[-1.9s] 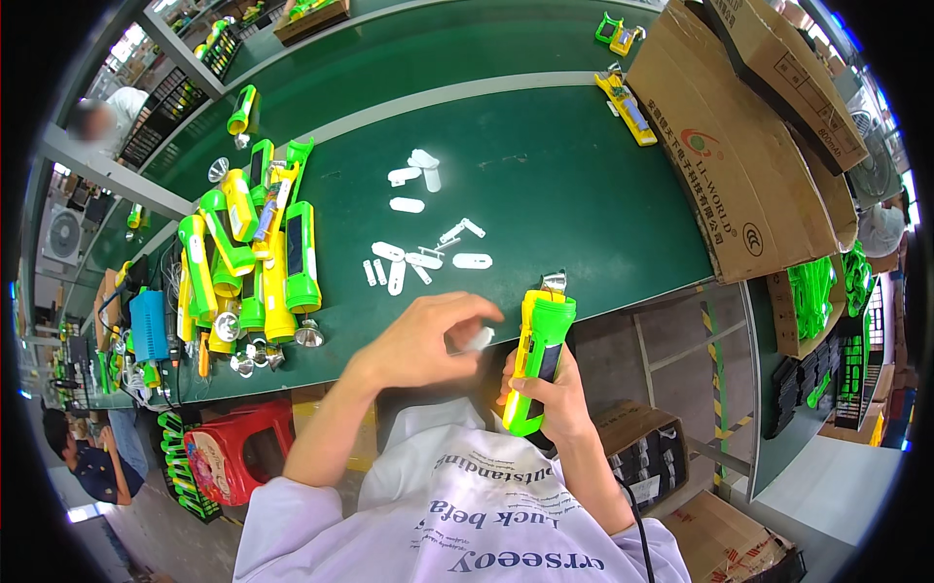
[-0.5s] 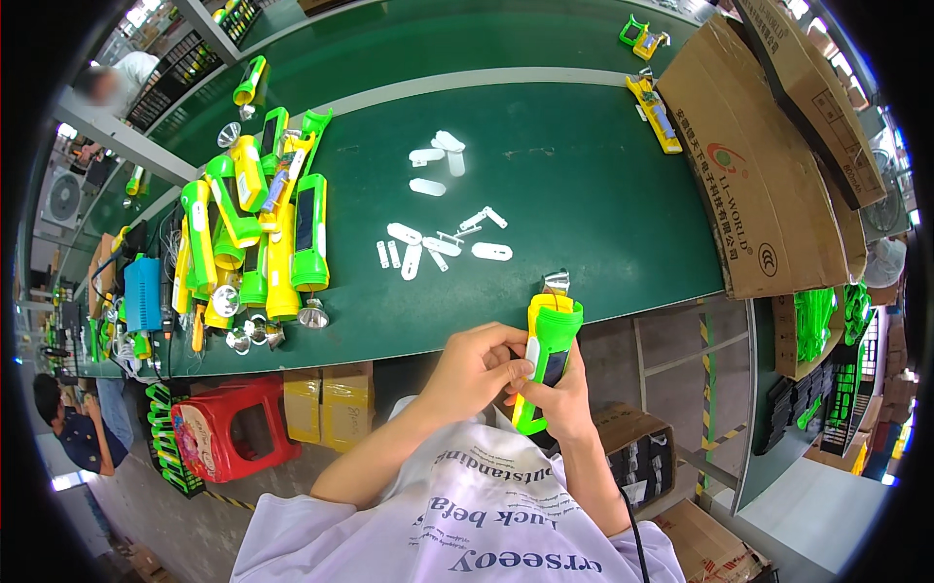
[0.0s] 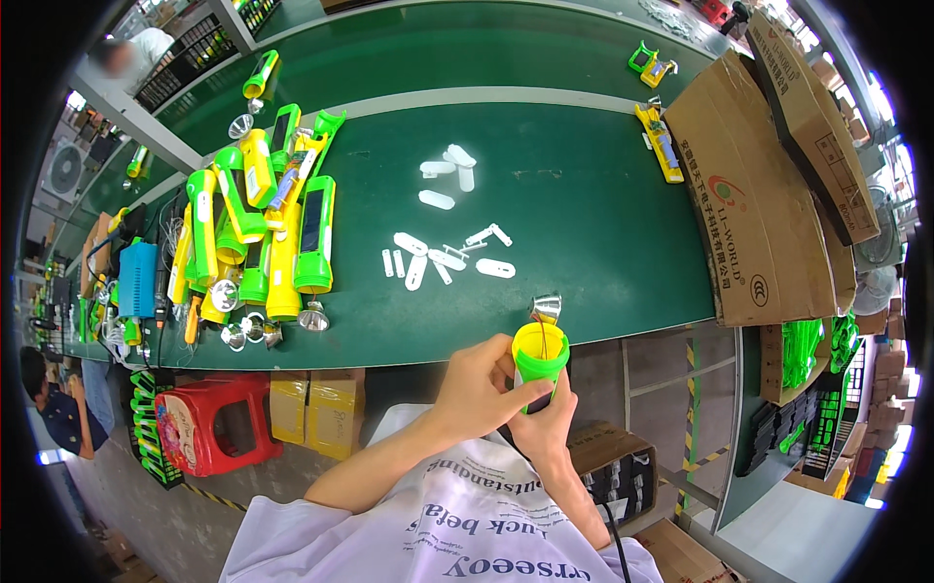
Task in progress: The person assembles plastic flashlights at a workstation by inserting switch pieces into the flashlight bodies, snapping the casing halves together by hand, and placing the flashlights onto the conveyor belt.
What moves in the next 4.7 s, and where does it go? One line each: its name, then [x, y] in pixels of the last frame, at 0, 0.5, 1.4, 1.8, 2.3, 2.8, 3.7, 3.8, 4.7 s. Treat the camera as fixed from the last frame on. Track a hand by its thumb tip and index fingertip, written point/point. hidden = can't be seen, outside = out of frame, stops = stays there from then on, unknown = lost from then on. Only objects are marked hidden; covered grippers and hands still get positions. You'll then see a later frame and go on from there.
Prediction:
green and yellow flashlight: [539, 367] [544, 380] [509, 381] [516, 393] [501, 400] [511, 390] [530, 305] stops
white oval plastic cover: hidden hidden hidden [524, 392] [505, 405] [512, 403] hidden hidden hidden
left hand: [547, 381]/[529, 357] [562, 403]/[538, 361] [543, 350]/[500, 350] [530, 350]/[528, 346] [490, 420]/[527, 350] [503, 414]/[521, 360] [503, 330]/[504, 280] [504, 329]/[502, 279] [503, 333]/[503, 292]
right hand: [498, 390]/[528, 371] [497, 405]/[519, 378] [479, 403]/[501, 371] [482, 424]/[490, 398] [467, 439]/[473, 408] [483, 433]/[491, 403] [565, 251]/[575, 280] [586, 244]/[591, 286] [543, 223]/[553, 265]

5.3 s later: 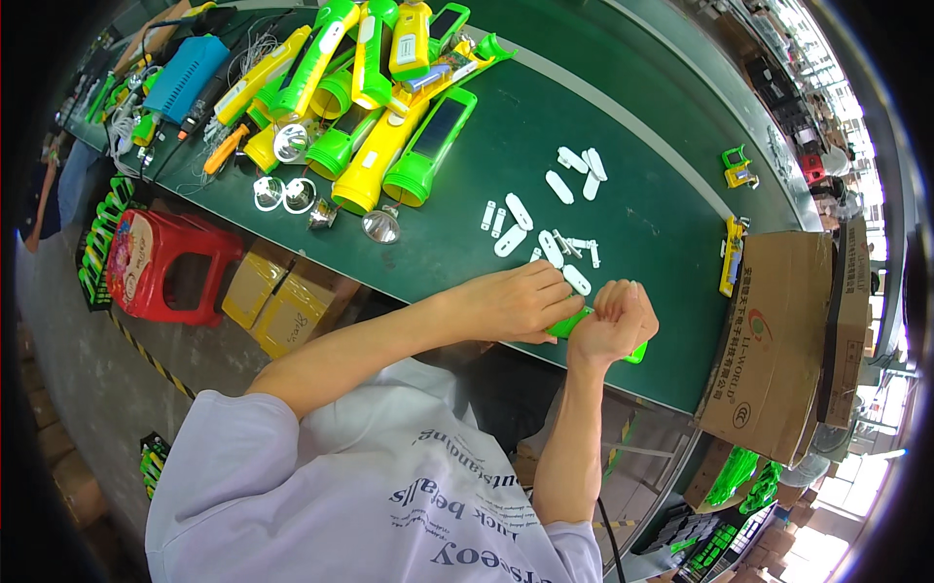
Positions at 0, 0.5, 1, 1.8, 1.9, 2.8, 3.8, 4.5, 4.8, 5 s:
green and yellow flashlight: [578, 326] [589, 331] [574, 366] [563, 327] [555, 323] [554, 375] [516, 430] [497, 461] [523, 455] [541, 441]
white oval plastic cover: hidden [588, 346] [579, 379] hidden hidden [540, 385] [517, 433] [494, 470] hidden hidden
left hand: [543, 337]/[572, 304] [545, 346]/[572, 301] [525, 379]/[549, 324] [497, 337]/[529, 300] [497, 334]/[531, 297] [493, 369]/[535, 324] [513, 413]/[560, 374] [499, 451]/[536, 439] [521, 481]/[595, 425] [544, 485]/[563, 380]
right hand: [633, 288]/[620, 322] [641, 307]/[634, 330] [571, 392]/[607, 356] [691, 348]/[661, 377] [621, 307]/[605, 336] [619, 340]/[612, 338] [484, 464]/[479, 408] [455, 501]/[456, 448] [459, 474]/[475, 465] [483, 452]/[504, 438]

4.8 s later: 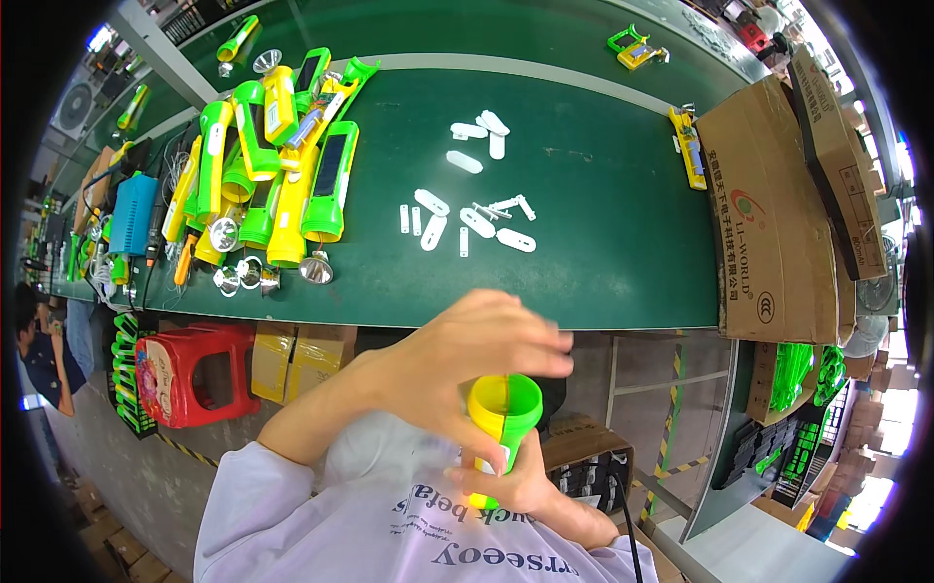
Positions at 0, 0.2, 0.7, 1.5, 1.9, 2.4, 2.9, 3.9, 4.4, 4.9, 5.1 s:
green and yellow flashlight: [501, 434] [531, 414] [537, 449] [564, 417] [529, 376] [561, 385] [571, 397] [559, 402] [544, 409] [541, 408] [535, 410]
small white switch button: hidden hidden hidden hidden hidden hidden [553, 354] [563, 397] [536, 396] [528, 389] [524, 391]
left hand: [503, 461]/[554, 383] [525, 461]/[497, 347] [561, 454]/[521, 427] [542, 416]/[519, 390] [524, 344]/[484, 330] [454, 143]/[450, 137] [547, 342]/[547, 336] [556, 393]/[567, 386] [530, 386]/[520, 387] [523, 381]/[497, 382] [524, 379]/[491, 381]
right hand: [452, 469]/[466, 456] [474, 441]/[489, 421] [477, 443]/[491, 418] [528, 398]/[533, 385] [493, 392]/[506, 364] [536, 415]/[536, 379] [567, 436]/[551, 403] [569, 439]/[529, 407] [519, 446]/[499, 399] [512, 439]/[502, 385] [509, 445]/[494, 389]

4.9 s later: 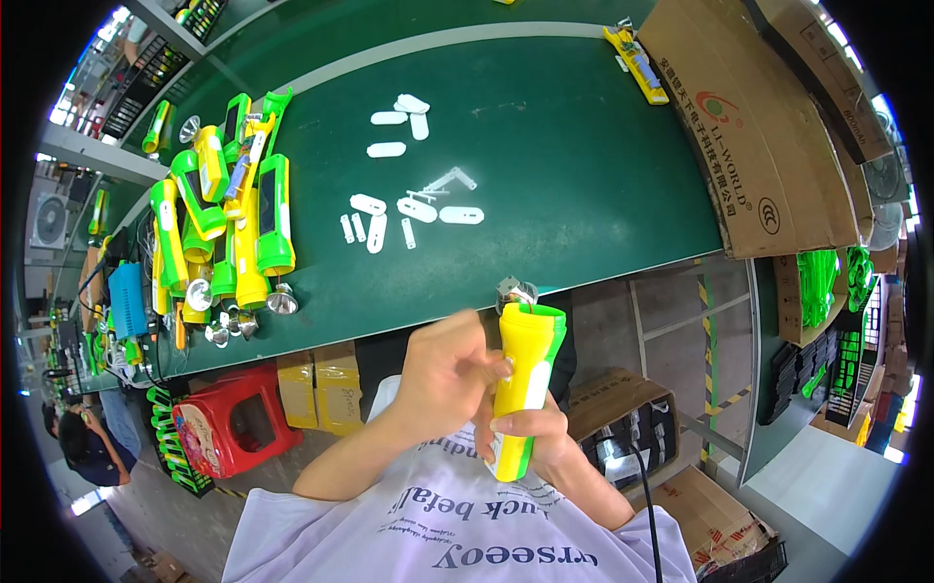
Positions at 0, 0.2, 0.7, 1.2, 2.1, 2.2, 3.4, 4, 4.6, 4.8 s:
green and yellow flashlight: [524, 389] [518, 393] [515, 391] [468, 386] [534, 378] [535, 378] [469, 235] [317, 22] [298, 19] [298, 19]
left hand: [499, 364]/[467, 372] [497, 362]/[459, 372] [498, 367]/[467, 375] [468, 426]/[486, 322] [478, 414]/[485, 391] [480, 414]/[486, 389] [463, 269]/[479, 255] [329, 17]/[311, 35] outside outside
right hand: [495, 429]/[480, 372] [493, 436]/[471, 378] [494, 431]/[464, 368] [476, 428]/[475, 370] [652, 289]/[578, 318] [655, 285]/[582, 320] [557, 54]/[495, 86] [508, 39]/[505, 60] [506, 39]/[497, 57] [507, 37]/[497, 55]

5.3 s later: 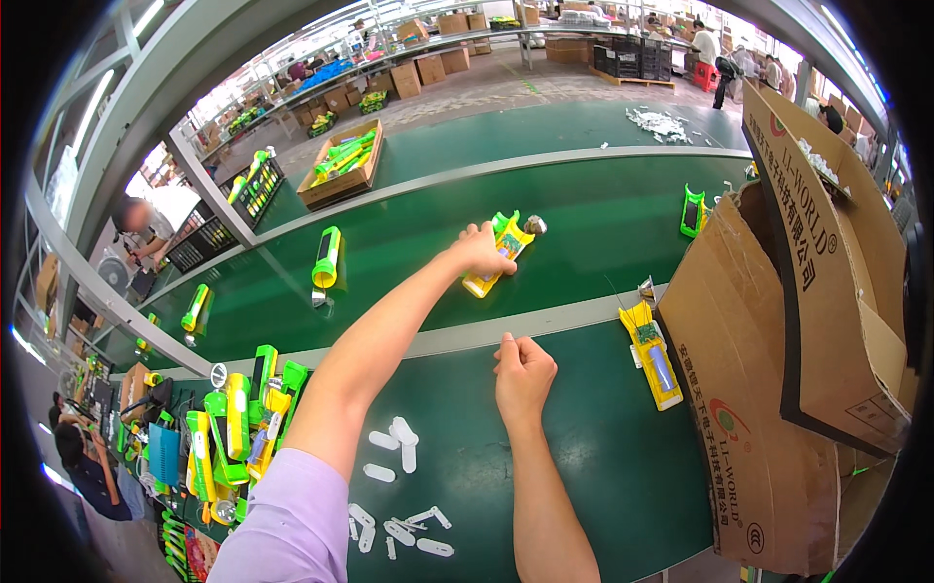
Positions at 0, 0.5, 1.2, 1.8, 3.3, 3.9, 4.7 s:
yellow flashlight half with battery: [496, 262] [433, 431] outside outside outside stops
green flashlight casing half: [489, 240] [444, 385] outside outside outside outside outside
white slotted switch plate: hidden hidden hidden [446, 575] outside outside outside
left hand: [514, 274]/[484, 227] [494, 405]/[452, 331] [381, 559]/[407, 521] outside/[399, 557] outside/[412, 574] outside outside
right hand: [509, 337]/[501, 359] [502, 387]/[473, 365] [463, 571]/[439, 550] [445, 582]/[429, 562] outside outside/[438, 582] outside

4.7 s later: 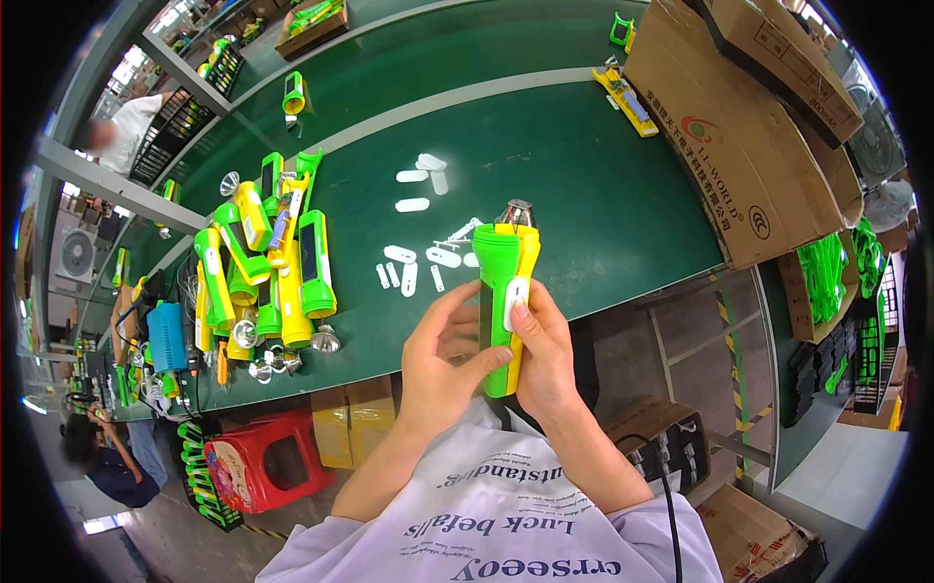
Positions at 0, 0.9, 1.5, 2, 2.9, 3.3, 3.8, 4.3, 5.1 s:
yellow flashlight half with battery: [520, 306] [525, 308] [533, 314] [537, 316] [565, 341] [559, 341] [571, 353] [566, 354] [548, 366]
green flashlight casing half: [496, 306] [498, 308] [506, 311] [515, 314] [559, 344] [569, 344] [581, 354] [576, 356] [561, 368]
white oval plastic cover: [413, 206] [413, 206] [413, 206] [413, 206] [413, 206] [413, 206] [414, 207] [444, 305] [490, 335]
white slotted switch plate: [515, 300] [522, 306] [534, 299] [536, 309] hidden hidden hidden hidden hidden
left hand: [511, 353]/[475, 284] [508, 354]/[481, 292] [508, 352]/[493, 289] [514, 360]/[502, 301] [558, 370]/[547, 329] [393, 245]/[393, 234] [416, 214]/[415, 201] [442, 300]/[443, 291] [440, 337]/[451, 321]
right hand: [516, 300]/[501, 275] [522, 309]/[503, 285] [539, 298]/[515, 282] [536, 305]/[513, 286] [528, 360]/[556, 329] [530, 373]/[556, 327] [539, 381]/[566, 331] [535, 383]/[559, 332] [524, 409]/[538, 340]

